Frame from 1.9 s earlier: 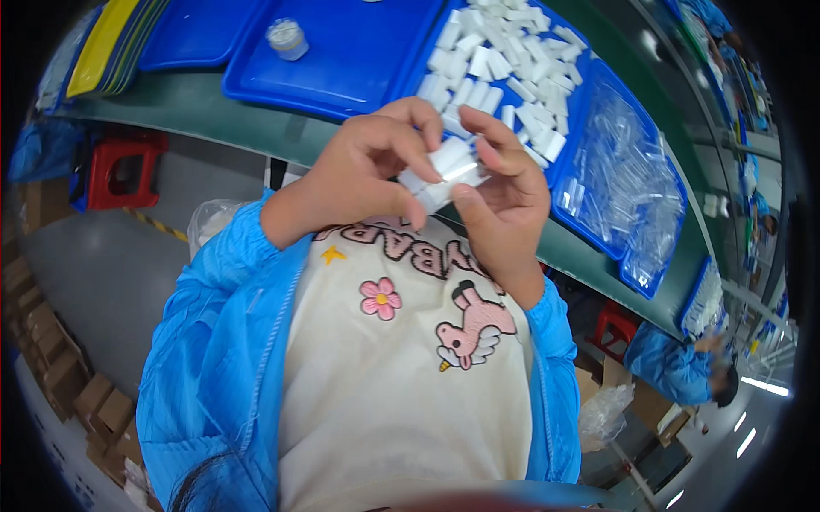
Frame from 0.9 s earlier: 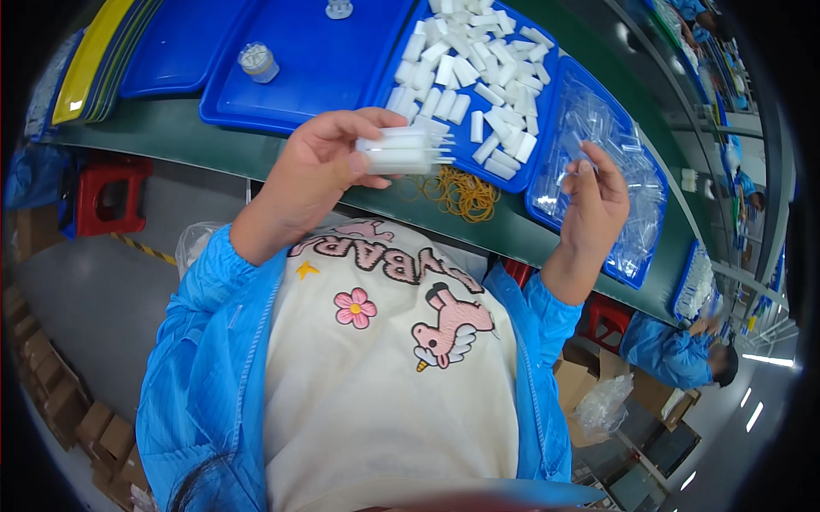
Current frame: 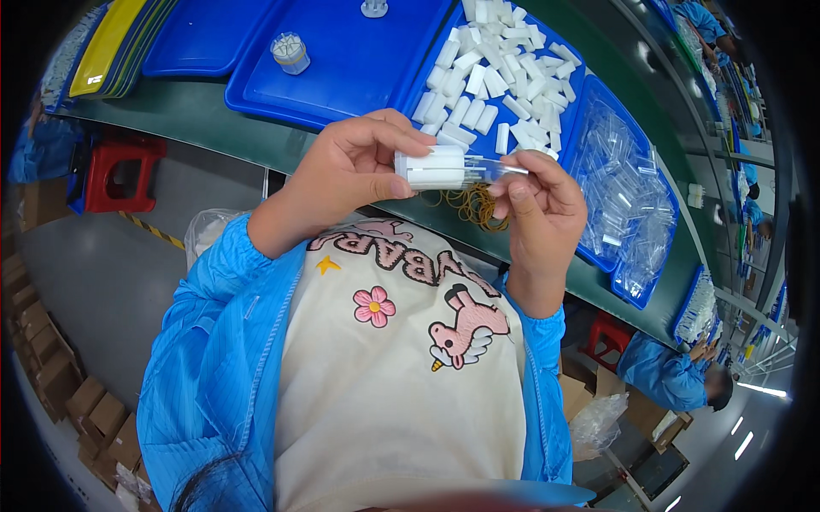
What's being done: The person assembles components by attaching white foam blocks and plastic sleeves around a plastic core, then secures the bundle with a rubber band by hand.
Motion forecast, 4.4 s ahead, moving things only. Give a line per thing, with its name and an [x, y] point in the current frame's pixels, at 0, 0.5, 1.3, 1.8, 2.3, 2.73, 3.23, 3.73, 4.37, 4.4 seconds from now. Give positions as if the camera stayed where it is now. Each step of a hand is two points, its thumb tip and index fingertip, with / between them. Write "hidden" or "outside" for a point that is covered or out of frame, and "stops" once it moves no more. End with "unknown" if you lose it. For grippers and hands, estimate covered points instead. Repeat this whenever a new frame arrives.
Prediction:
plastic core with white foam blocks: [433, 168] [433, 169] [424, 176] [433, 175] [432, 166] [388, 108] [403, 128] [403, 135] [423, 158] [423, 158]
clear plastic sleeve: [493, 168] [490, 175] [478, 184] [478, 166] [451, 149] hidden hidden hidden hidden hidden
left hand: [409, 193]/[424, 152] [408, 195]/[422, 153] [406, 202]/[431, 164] [413, 202]/[436, 167] [412, 205]/[425, 160] [363, 123]/[374, 82] [377, 137]/[389, 114] [377, 136]/[397, 108] [400, 173]/[417, 136] [400, 175]/[418, 137]
right hand: [516, 181]/[521, 157] [504, 192]/[512, 167] [487, 202]/[496, 175] [474, 184]/[497, 153] [446, 193]/[479, 138] [580, 187]/[598, 170] [577, 176]/[586, 170] [605, 164]/[606, 158] [535, 179]/[535, 162] [530, 181]/[530, 165]

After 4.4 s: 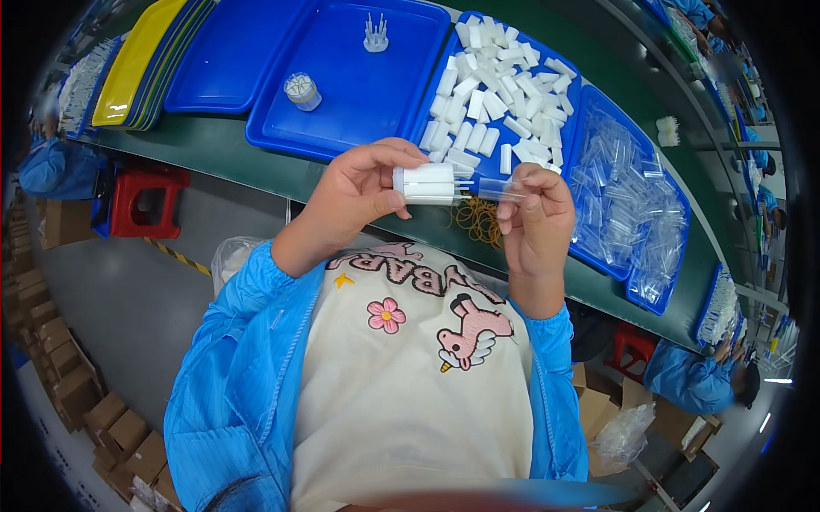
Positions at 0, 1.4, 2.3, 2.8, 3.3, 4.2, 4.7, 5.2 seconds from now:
plastic core with white foam blocks: [427, 184] [431, 198] [417, 196] [418, 198] [423, 204] [427, 206] [436, 188] [439, 188]
clear plastic sleeve: [501, 191] [476, 192] [457, 204] [451, 209] [466, 211] [474, 209] [479, 176] [460, 184]
left hand: [407, 201]/[421, 165] [412, 220]/[432, 182] [415, 206]/[420, 189] [427, 211]/[420, 194] [422, 211]/[427, 201] [403, 211]/[418, 191] [414, 213]/[420, 188] [420, 231]/[418, 189]
right hand: [528, 197]/[528, 181] [489, 209]/[495, 197] [470, 223]/[484, 203] [463, 229]/[474, 215] [473, 225]/[488, 216] [478, 227]/[495, 205] [486, 188]/[501, 152] [460, 200]/[482, 163]

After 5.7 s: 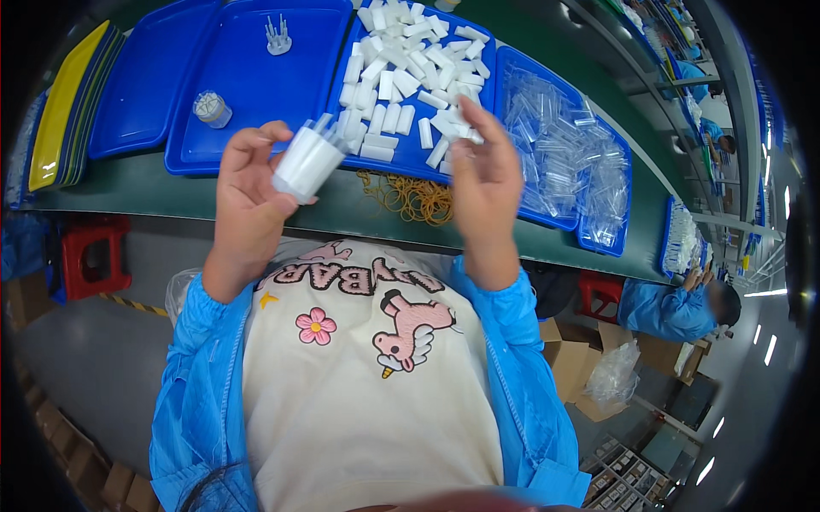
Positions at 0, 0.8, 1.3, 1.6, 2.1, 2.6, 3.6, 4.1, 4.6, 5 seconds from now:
plastic core with white foam blocks: [309, 160] [348, 170] [345, 183] [348, 183] [349, 188] [351, 191] [352, 196] [340, 190] [345, 185] [343, 197]
clear plastic sleeve: hidden [467, 157] [412, 169] [408, 172] [406, 190] [407, 190] [401, 189] [390, 188] [399, 187] [399, 196]
left hand: [292, 203]/[273, 136] [323, 190]/[330, 155] [328, 214]/[332, 173] [331, 217]/[334, 177] [334, 226]/[333, 190] [340, 232]/[343, 192] [339, 219]/[354, 194] [332, 195]/[338, 187] [333, 203]/[345, 177] [332, 228]/[339, 186]
right hand: [449, 150]/[466, 109] [485, 172]/[488, 147] [426, 180]/[431, 154] [430, 171]/[428, 164] [421, 184]/[418, 182] [421, 186]/[418, 184] [402, 182]/[401, 178] [401, 200]/[408, 177] [414, 199]/[420, 175] [408, 212]/[417, 186]

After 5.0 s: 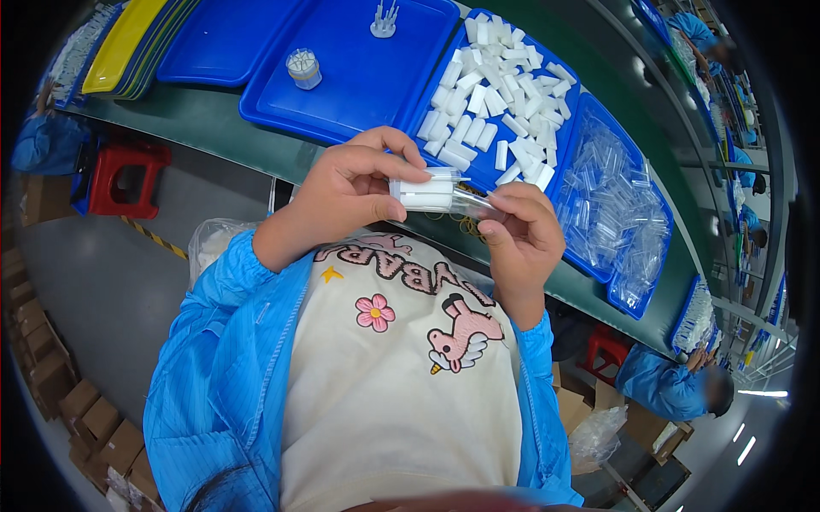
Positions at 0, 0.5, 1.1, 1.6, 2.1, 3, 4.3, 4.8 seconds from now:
plastic core with white foam blocks: [424, 189] [428, 193] [425, 190] [422, 189] [427, 189] [437, 185] [442, 203] [445, 206]
clear plastic sleeve: [473, 205] [477, 204] [466, 203] [458, 197] [460, 199] [468, 187] [449, 211] [451, 216]
left hand: [405, 216]/[424, 178] [412, 217]/[436, 189] [415, 202]/[433, 187] [427, 209]/[418, 189] [426, 198]/[427, 183] [413, 192]/[433, 174] [396, 224]/[422, 189] [397, 249]/[423, 199]
right hand: [476, 222]/[492, 200] [478, 219]/[496, 202] [470, 219]/[485, 198] [460, 220]/[478, 200] [468, 218]/[485, 199] [465, 209]/[482, 186] [453, 233]/[485, 207] [454, 232]/[483, 210]

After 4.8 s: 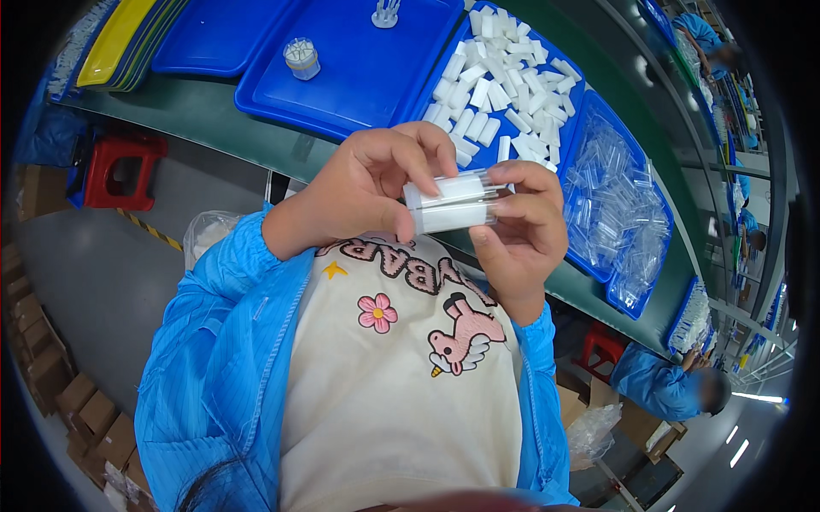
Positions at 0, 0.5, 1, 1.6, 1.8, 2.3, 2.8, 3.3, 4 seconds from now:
plastic core with white foam blocks: [448, 204] [433, 187] [360, 177] [375, 195] [378, 198] [396, 198] [396, 210] [411, 190] [430, 195]
yellow rubber band: hidden hidden hidden hidden hidden [441, 194] [461, 197] [416, 238] [439, 193]
left hand: [398, 248]/[426, 196] [433, 215]/[459, 151] [388, 192]/[378, 176] [404, 212]/[394, 200] [403, 215]/[397, 204] [419, 225]/[429, 202] [411, 255]/[420, 229] [431, 246]/[436, 215] [419, 217]/[454, 147]
right hand: [457, 230]/[487, 208] [447, 208]/[464, 157] [445, 212]/[447, 196] [440, 199]/[445, 195] [440, 197]/[444, 190] [449, 187]/[455, 177] [506, 160]/[501, 180] [471, 273]/[447, 275] [432, 207]/[444, 176]

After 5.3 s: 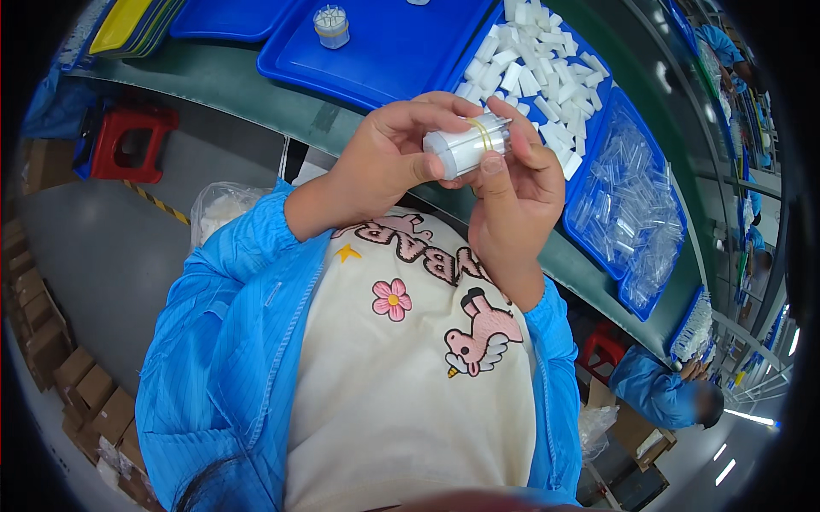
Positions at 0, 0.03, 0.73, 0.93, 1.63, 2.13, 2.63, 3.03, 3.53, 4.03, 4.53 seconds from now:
plastic core with white foam blocks: [465, 146] [466, 146] [468, 151] [462, 153] [395, 122] [388, 86] [346, 45] stops
yellow rubber band: [483, 136] [484, 136] [481, 142] [476, 143] [394, 101] hidden hidden hidden hidden hidden hidden
bare pronged plastic core: [418, 1] [418, 1] [418, 1] [418, 1] [418, 1] [418, 1] [418, 1] [418, 1] outside [449, 105] [465, 129]
left hand: [435, 171]/[466, 127] [437, 172]/[465, 125] [461, 205]/[487, 129] [456, 208]/[480, 128] [396, 116]/[442, 74] [413, 102]/[413, 74] [373, 52]/[366, 10] [478, 9]/outside [474, 13]/outside [428, 111]/[443, 76] [428, 146]/[444, 109]
right hand: [489, 162]/[509, 132] [488, 161]/[511, 132] [490, 155]/[506, 120] [479, 159]/[496, 120] [545, 172]/[539, 159] [536, 181]/[529, 168] [528, 187]/[522, 178] [493, 169]/[498, 143] [477, 151]/[485, 132] [521, 154]/[528, 146] [540, 156]/[531, 153]

